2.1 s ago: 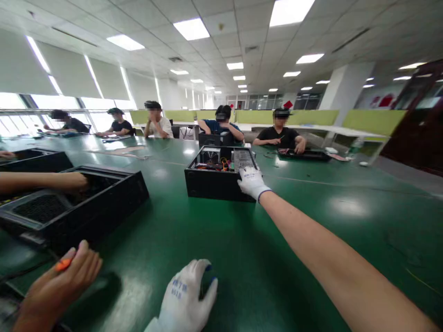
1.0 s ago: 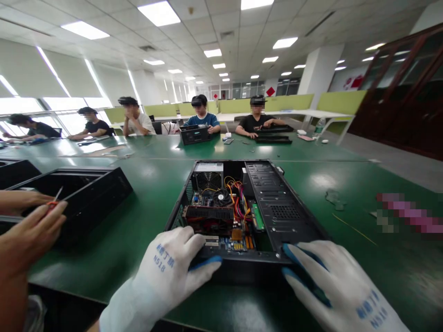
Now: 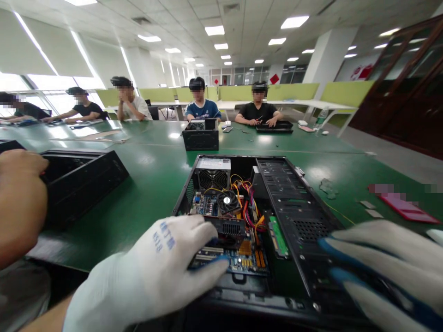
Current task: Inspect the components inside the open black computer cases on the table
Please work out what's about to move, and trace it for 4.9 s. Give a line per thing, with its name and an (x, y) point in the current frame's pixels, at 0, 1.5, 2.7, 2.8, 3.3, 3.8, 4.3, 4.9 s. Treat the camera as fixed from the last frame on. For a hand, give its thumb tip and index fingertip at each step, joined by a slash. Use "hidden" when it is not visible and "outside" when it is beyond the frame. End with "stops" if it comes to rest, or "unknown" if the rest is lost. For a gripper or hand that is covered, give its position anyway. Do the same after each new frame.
black CPU fan with silver heatsink: (227, 201) (239, 179) (241, 175) (241, 175) (245, 174) stops
left hand: (220, 260)/(212, 243) (219, 193)/(218, 182) (219, 203)/(218, 192) (222, 205)/(221, 195) (228, 216)/(230, 206) stops
right hand: (329, 267)/(311, 243) (241, 191)/(247, 176) (238, 180)/(246, 173) stops

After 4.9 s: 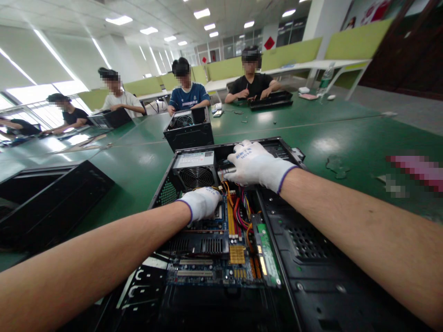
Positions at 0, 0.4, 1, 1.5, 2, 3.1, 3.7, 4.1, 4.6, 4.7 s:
black computer case with drive bay panel: (237, 243) (237, 243) (237, 243) (237, 243) (237, 243) (184, 216) (102, 197) (57, 204) (48, 207) (48, 207)
black CPU fan with silver heatsink: (230, 168) (230, 168) (230, 168) (231, 167) (231, 167) (17, 193) stops
left hand: (213, 218)/(217, 206) (213, 218)/(217, 207) (213, 218)/(217, 206) (215, 220)/(217, 205) (219, 214)/(217, 196) (156, 308)/(170, 291) (109, 217)/(112, 209) (122, 186)/(119, 179) (185, 200)/(185, 193) (185, 199)/(186, 193)
right hand: (223, 176)/(233, 165) (223, 176)/(233, 164) (222, 176)/(233, 165) (221, 177)/(232, 165) (222, 173)/(232, 161) (229, 183)/(231, 184) (124, 174)/(144, 167) (171, 183)/(187, 176) (199, 159)/(206, 146) (196, 148)/(202, 134)

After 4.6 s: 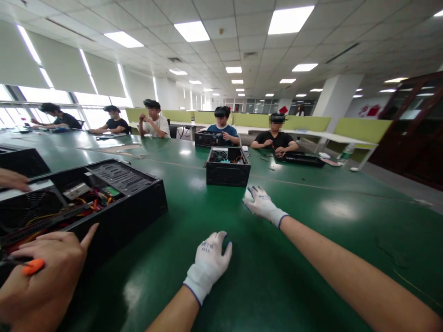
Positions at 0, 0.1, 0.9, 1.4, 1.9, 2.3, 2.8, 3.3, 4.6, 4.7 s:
black computer case with green motherboard: (228, 166) (228, 166) (226, 169) (235, 186) (258, 221) (284, 254) (305, 294) (326, 329) (325, 325) (325, 325)
turquoise CPU cooler fan: hidden hidden (224, 163) (224, 163) (224, 163) (224, 163) (224, 163) (224, 163) (281, 231) (280, 228)
left hand: (229, 243)/(227, 234) (229, 242)/(228, 233) (225, 247)/(230, 237) (214, 242)/(221, 228) (217, 239)/(213, 228) (275, 292)/(258, 295) outside outside outside outside
right hand: (244, 199)/(250, 188) (241, 187)/(247, 175) (233, 173)/(237, 167) (243, 195)/(251, 188) (274, 246)/(285, 232) (324, 321)/(327, 305) outside outside (333, 269)/(325, 266) (326, 260)/(322, 260)

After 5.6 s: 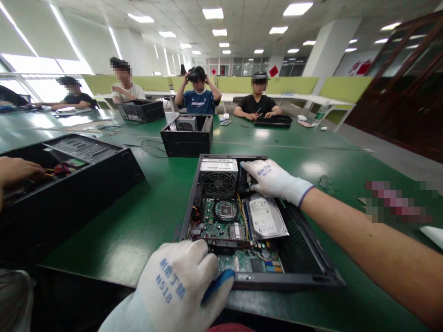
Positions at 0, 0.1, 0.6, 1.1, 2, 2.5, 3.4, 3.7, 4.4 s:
turquoise CPU cooler fan: (246, 178) (246, 178) (249, 176) (251, 175) (257, 175) stops
left hand: (225, 270)/(210, 282) (225, 271)/(210, 281) (224, 271)/(210, 283) (223, 266)/(221, 261) (228, 215)/(232, 204) stops
right hand: (251, 184)/(242, 167) (253, 182)/(243, 167) (256, 190)/(252, 162) (260, 181)/(262, 163) (259, 180)/(260, 168) stops

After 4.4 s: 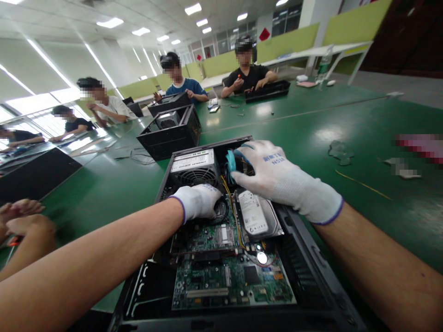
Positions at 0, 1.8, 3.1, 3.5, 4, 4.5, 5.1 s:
black computer case with green motherboard: (227, 238) (224, 232) (85, 226) (39, 217) stops
black computer case with dark motherboard: (170, 132) (170, 132) (170, 132) (167, 142) (170, 149) (186, 174) (208, 208)
turquoise CPU cooler fan: (235, 164) outside outside outside outside outside hidden
left hand: (216, 217)/(218, 202) (228, 209)/(218, 196) (90, 246)/(86, 243) (126, 248)/(126, 247) (143, 253)/(143, 252) (134, 229)/(131, 219) (170, 242)/(168, 239)
right hand: (234, 171)/(237, 156) (253, 170)/(250, 153) (84, 193)/(113, 175) (162, 153)/(167, 133) (165, 151)/(175, 143) (190, 198)/(201, 181) (231, 275)/(238, 260)

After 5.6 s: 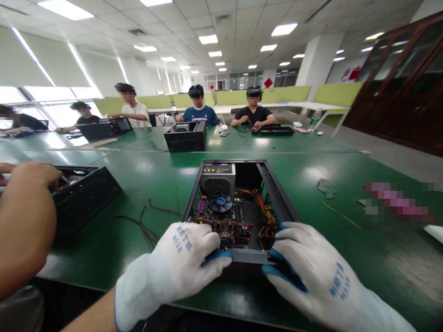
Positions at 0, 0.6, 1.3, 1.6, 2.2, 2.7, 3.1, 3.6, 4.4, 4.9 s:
black CPU fan with blue label: (221, 202) (221, 202) (217, 204) (230, 201) (243, 188) (246, 184) (248, 183) (258, 185) (264, 184) (264, 185)
left hand: (228, 258)/(210, 257) (229, 263)/(211, 263) (227, 261)/(211, 265) (228, 261)/(211, 265) (227, 259)/(212, 264) (227, 259)/(211, 264) (222, 255)/(215, 259) (222, 204)/(228, 193) (223, 217)/(226, 207) (222, 215)/(223, 209)
right hand: (270, 269)/(274, 258) (248, 229)/(251, 216) (228, 214)/(227, 213) (244, 212)/(241, 208) (253, 197)/(250, 193) (246, 184)/(247, 187) (245, 186)/(249, 181) (252, 188)/(254, 183) stops

